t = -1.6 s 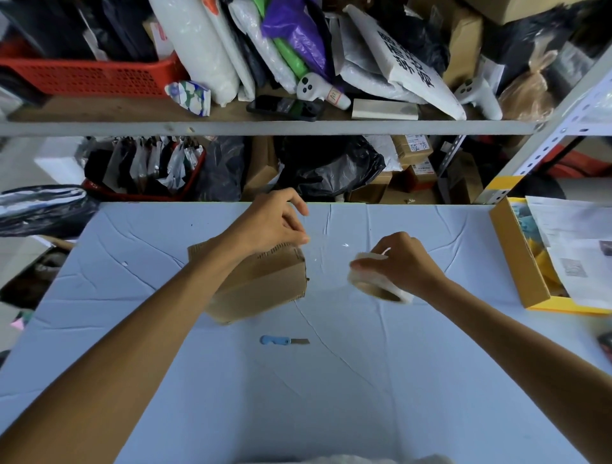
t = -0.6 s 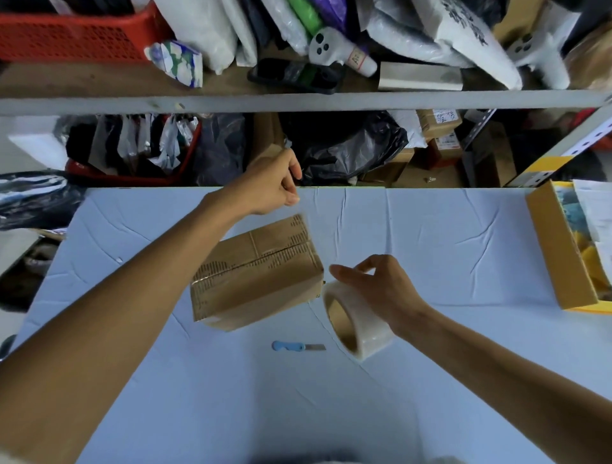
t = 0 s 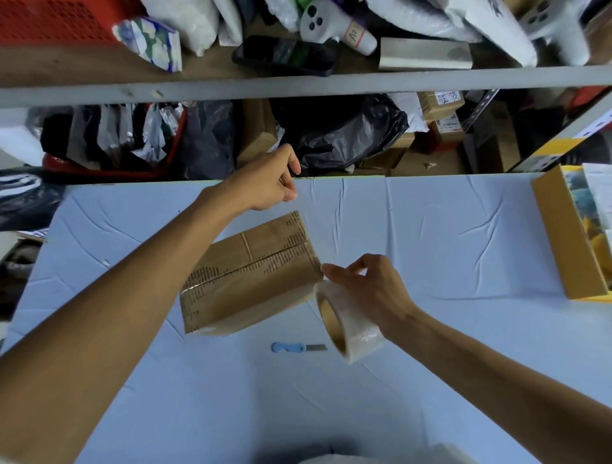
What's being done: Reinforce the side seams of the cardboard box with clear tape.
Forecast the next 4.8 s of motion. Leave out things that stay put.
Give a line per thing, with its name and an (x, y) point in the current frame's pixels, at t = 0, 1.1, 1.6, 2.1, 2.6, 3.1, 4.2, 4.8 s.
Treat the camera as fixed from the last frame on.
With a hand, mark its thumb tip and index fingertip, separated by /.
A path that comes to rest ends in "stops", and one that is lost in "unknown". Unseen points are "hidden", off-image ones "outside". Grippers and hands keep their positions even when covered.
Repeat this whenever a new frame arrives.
brown cardboard box: (251, 273) (251, 273) (251, 273) (248, 280) (244, 279) (244, 281) stops
roll of clear tape: (348, 320) (345, 323) (346, 319) (348, 315) (368, 328) (383, 350) (389, 367) (387, 367)
left hand: (293, 194)/(296, 174) (309, 213)/(306, 214) (301, 217)/(298, 184) (300, 287)/(315, 246) (303, 264)/(311, 232) (298, 266)/(306, 238) (316, 248)/(312, 245) (313, 246)/(316, 231)
right hand: (325, 259)/(344, 273) (320, 263)/(342, 274) (317, 267)/(341, 274) (317, 266)/(340, 271) (331, 283)/(356, 302) (345, 301)/(361, 315) (357, 315)/(362, 335) (362, 328)/(360, 331)

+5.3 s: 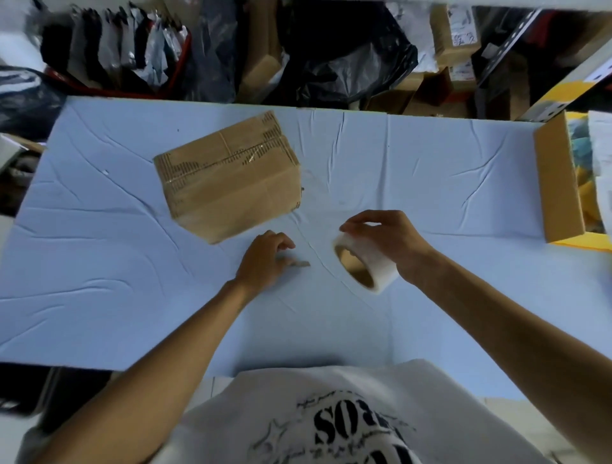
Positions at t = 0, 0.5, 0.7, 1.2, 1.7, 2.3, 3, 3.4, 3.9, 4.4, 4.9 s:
roll of clear tape: (365, 261) (361, 269) (362, 262) (360, 265) (356, 264) (374, 266) (378, 264) (383, 265) (377, 261) (373, 262) (379, 254)
small blue utility knife: (289, 262) (288, 258) (279, 218) (295, 192) (296, 193) (296, 200) (303, 200) (301, 189) (312, 200) (306, 196) (299, 191)
left hand: (292, 259)/(292, 249) (289, 257)/(285, 258) (283, 217)/(286, 217) (297, 191)/(288, 195) (299, 188)/(289, 200) (295, 195)/(285, 180) (310, 196)/(304, 201) (308, 188)/(299, 194) (303, 197)/(300, 209) (290, 196)/(288, 190) (279, 199)/(279, 198)
right hand: (345, 226)/(343, 226) (342, 235)/(338, 238) (343, 229)/(337, 232) (341, 229)/(335, 233) (337, 225)/(329, 231) (356, 229)/(346, 235) (362, 228)/(349, 236) (366, 227)/(352, 234) (360, 226)/(349, 231) (355, 225)/(344, 230) (362, 217)/(347, 225)

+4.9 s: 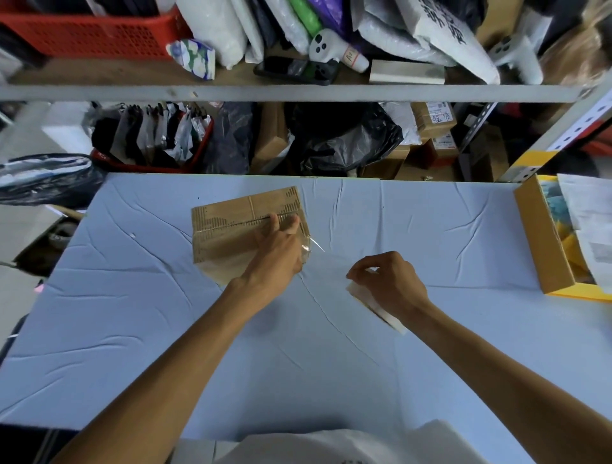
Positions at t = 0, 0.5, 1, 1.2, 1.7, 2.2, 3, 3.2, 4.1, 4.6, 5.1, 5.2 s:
roll of clear tape: (377, 305) (379, 309) (375, 311) (376, 312) (405, 340) (387, 310) (378, 300) (378, 301) stops
small blue utility knife: (303, 249) (296, 246) (281, 247) (289, 255) (281, 245) (279, 250) (286, 327) (285, 326) (278, 325) stops
left hand: (286, 255)/(286, 254) (298, 247)/(290, 250) (296, 245)/(288, 250) (299, 256)/(290, 259) (297, 247)/(287, 255) (294, 248)/(285, 250) (291, 335)/(283, 327) (295, 331)/(280, 319) (302, 244)/(308, 228) (301, 251)/(302, 206) (288, 247)/(273, 201) (292, 247)/(273, 201)
right hand: (360, 271)/(346, 278) (358, 274)/(349, 280) (355, 274)/(347, 282) (354, 273)/(346, 281) (370, 316)/(373, 316) (364, 288)/(366, 294) (365, 318)/(353, 274) (358, 327)/(354, 279) (312, 257)/(318, 246) (313, 247)/(328, 238) (317, 255)/(312, 271) (315, 252)/(319, 266)

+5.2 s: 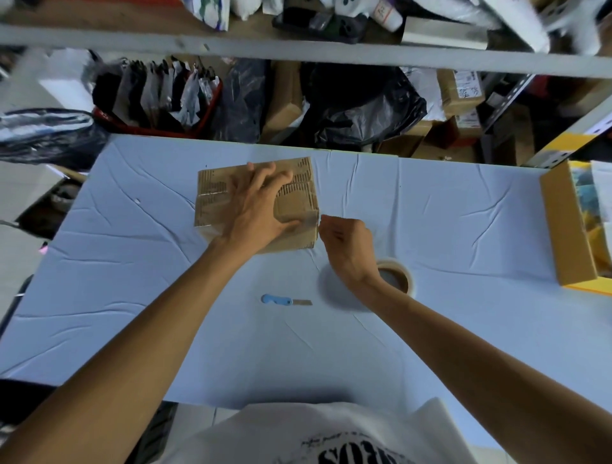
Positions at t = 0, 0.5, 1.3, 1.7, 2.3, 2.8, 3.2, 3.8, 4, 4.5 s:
brown cardboard box: (257, 205) (258, 208) (268, 199) (298, 187) (312, 183) (312, 168) (310, 164) (314, 183) (314, 192) (317, 210)
left hand: (306, 221)/(288, 172) (301, 222)/(291, 180) (236, 206)/(214, 202) (269, 210)/(243, 192) (248, 172)/(239, 197) (254, 198)/(254, 175) (265, 215)/(235, 157) (267, 213)/(248, 197) (272, 227)/(256, 207) (270, 254)/(258, 227)
right hand: (331, 229)/(336, 243) (311, 212)/(318, 229) (319, 213)/(319, 215) (352, 216)/(365, 182) (383, 168)/(378, 161) (373, 185)/(376, 168) (358, 201)/(372, 154) (350, 204)/(369, 181) (344, 220)/(366, 196) (342, 252)/(364, 218)

